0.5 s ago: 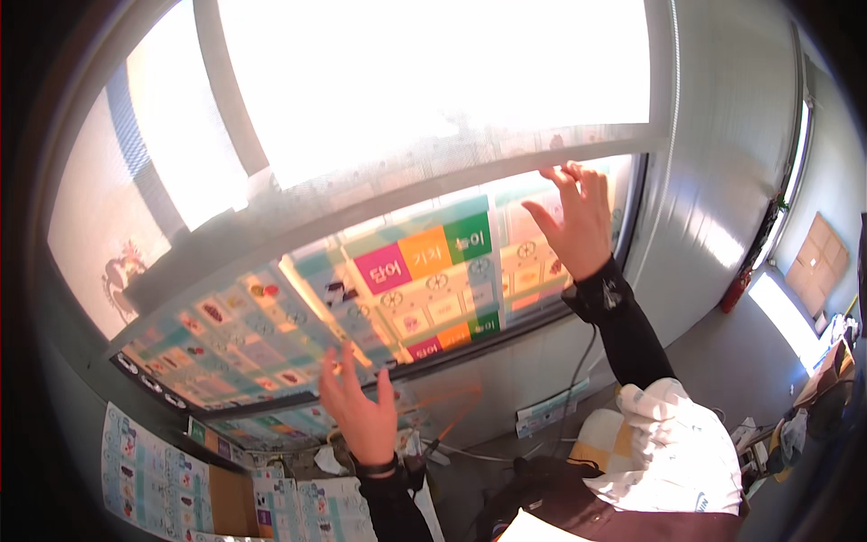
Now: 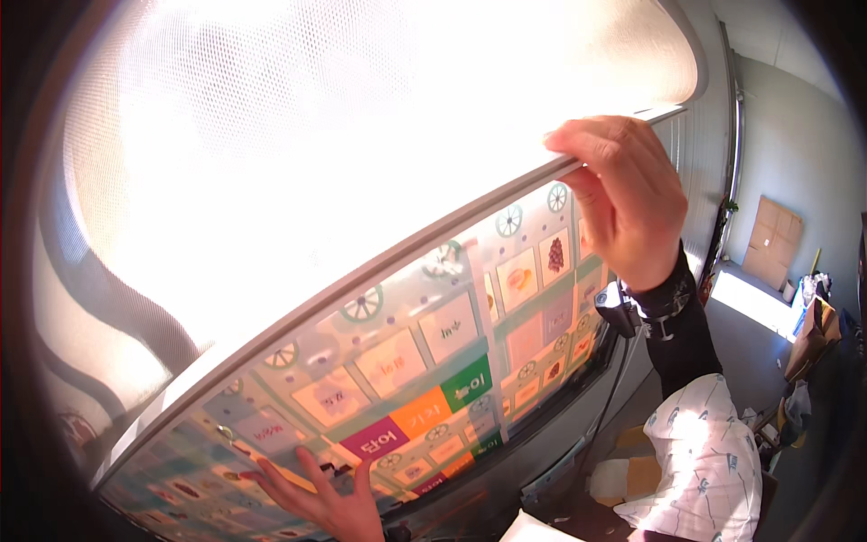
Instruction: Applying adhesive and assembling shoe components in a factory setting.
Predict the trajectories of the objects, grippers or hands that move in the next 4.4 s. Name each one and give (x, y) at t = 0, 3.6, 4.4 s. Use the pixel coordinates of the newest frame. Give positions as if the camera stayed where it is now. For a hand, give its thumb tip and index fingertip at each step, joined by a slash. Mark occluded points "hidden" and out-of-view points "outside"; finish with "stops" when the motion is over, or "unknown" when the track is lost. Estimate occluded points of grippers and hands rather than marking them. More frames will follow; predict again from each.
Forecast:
white mesh roller blind: (379, 122) (282, 158) (373, 155)
left hand: (371, 461)/(302, 447) (380, 458)/(313, 442) (369, 449)/(287, 434)
right hand: (556, 163)/(561, 138) (565, 57)/(562, 25) (545, 151)/(536, 133)

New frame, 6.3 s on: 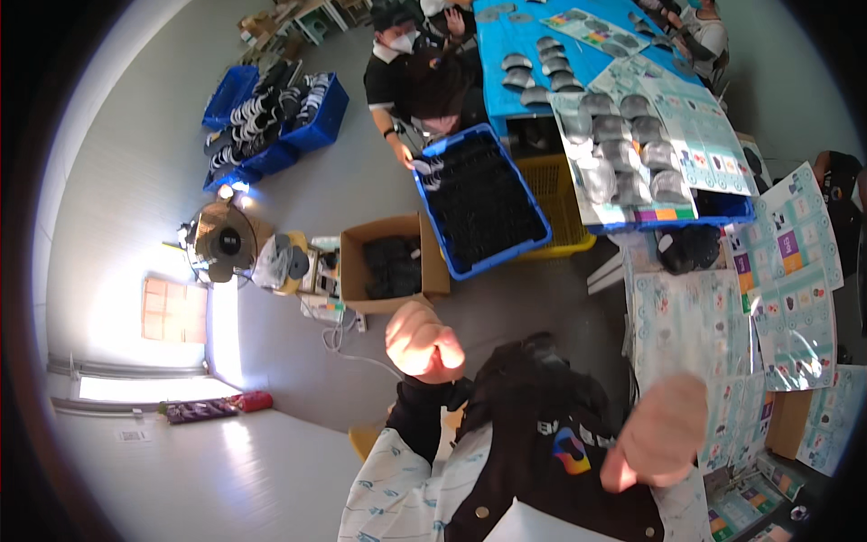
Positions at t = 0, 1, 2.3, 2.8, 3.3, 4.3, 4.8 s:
left hand: (455, 322)/(443, 339) (458, 350)/(451, 373) (482, 337)/(472, 358) (489, 324)/(480, 343) (506, 330)/(492, 326) (438, 148)/(465, 142) (519, 251)/(516, 238)
right hand: (609, 432)/(628, 435) (581, 426)/(614, 429) (577, 389)/(604, 393) (597, 370)/(624, 378) (592, 321)/(603, 331) (606, 276)/(611, 284) (631, 291)/(634, 297)

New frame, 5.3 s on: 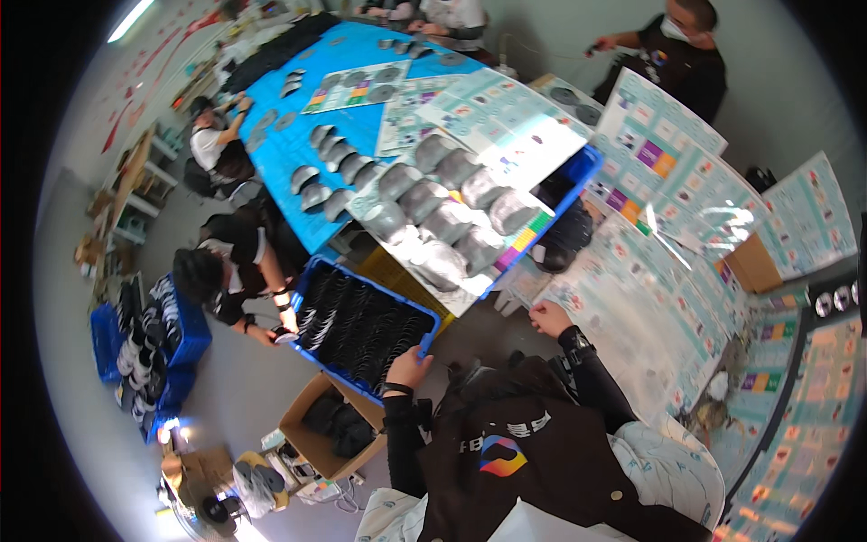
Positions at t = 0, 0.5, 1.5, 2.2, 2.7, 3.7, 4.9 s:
laminated printed sheet: (508, 129) (508, 129) (520, 129) (534, 148) stops
left hand: (432, 353)/(421, 345) (414, 368)/(401, 360) (426, 398)/(413, 393) (427, 400)/(412, 396) (425, 408)/(414, 405) (360, 433)/(352, 429) (359, 435)/(357, 439)
right hand: (531, 310)/(533, 310) (555, 233)/(549, 235) (545, 170)/(549, 163) (565, 207)/(563, 194) (570, 229)/(570, 222) (419, 382)/(418, 372) (424, 374)/(426, 362)

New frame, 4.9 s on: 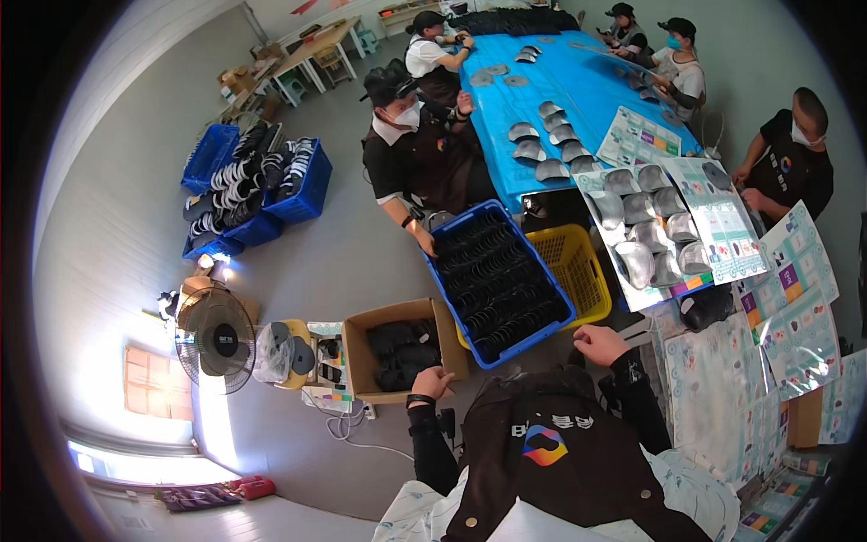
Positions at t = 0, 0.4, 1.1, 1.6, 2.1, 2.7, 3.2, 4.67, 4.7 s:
right hand: (577, 341)/(580, 334) (578, 343)/(580, 335) (577, 345)/(580, 339) (581, 347)/(583, 340) (579, 347)/(581, 339) (584, 350)/(586, 343) (584, 347)/(586, 340) (608, 525)/(606, 514) (600, 527)/(598, 515)

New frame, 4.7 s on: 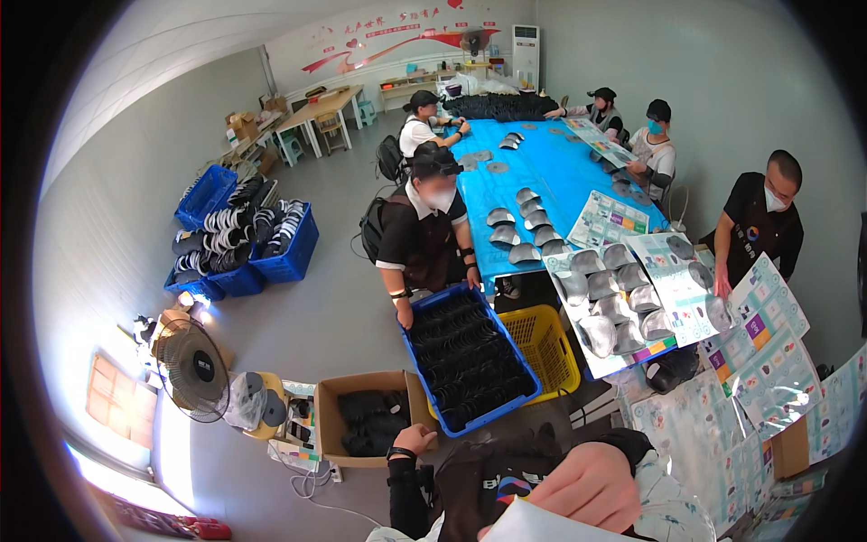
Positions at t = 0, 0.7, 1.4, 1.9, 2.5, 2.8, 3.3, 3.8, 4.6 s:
left hand: (436, 430)/(426, 430) (436, 444)/(429, 445) (563, 377)/(564, 378) (564, 325)/(568, 331) (582, 363)/(582, 359) (564, 354)/(565, 349) (572, 354)/(574, 349) (568, 347)/(571, 341) (555, 345)/(554, 338)
right hand: (562, 531)/(560, 524) (538, 394)/(550, 385) (609, 451)/(613, 455) (631, 427)/(632, 426) (641, 406)/(642, 404) (655, 368)/(656, 359) (720, 287)/(737, 247) (641, 319)/(638, 303) (657, 378)/(656, 370)

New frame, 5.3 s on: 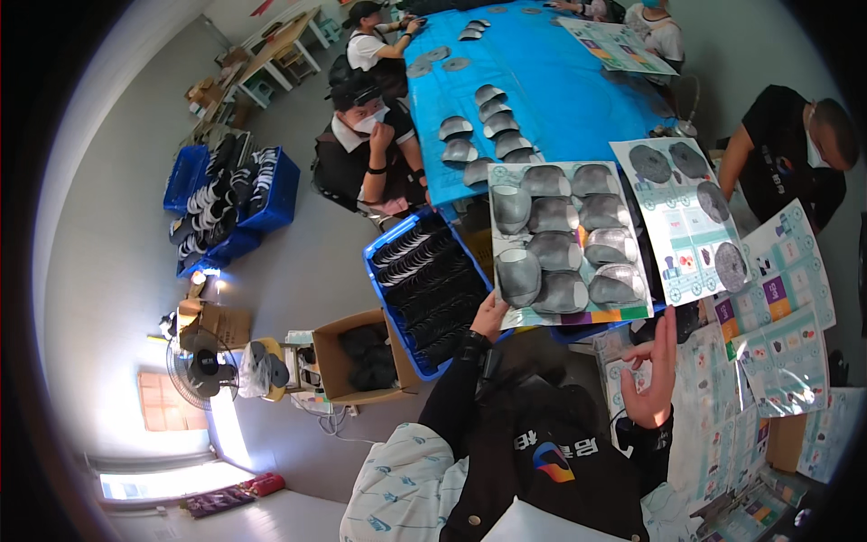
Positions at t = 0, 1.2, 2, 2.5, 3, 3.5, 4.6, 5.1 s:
printed sheet with gray toe caps: (566, 244) (543, 151) (559, 112) (559, 103) (605, 112) stops
stack of laminated printed sheets: (616, 46) (616, 46) (616, 46) (616, 46) (645, 11) (624, 140) (485, 63) (532, 242)
left hand: (509, 298)/(513, 285) (491, 213)/(491, 201) (527, 141)/(529, 136) (529, 124)/(520, 124) (587, 85)/(588, 82) (532, 205)/(534, 192) (454, 144)/(456, 135) (430, 310)/(439, 294)
right hand: (630, 365)/(660, 314) (618, 373)/(620, 380) (630, 337)/(634, 339) (629, 317)/(631, 322) (632, 321)/(634, 323) (658, 320)/(648, 314) (556, 312)/(554, 302) (702, 302)/(677, 282)

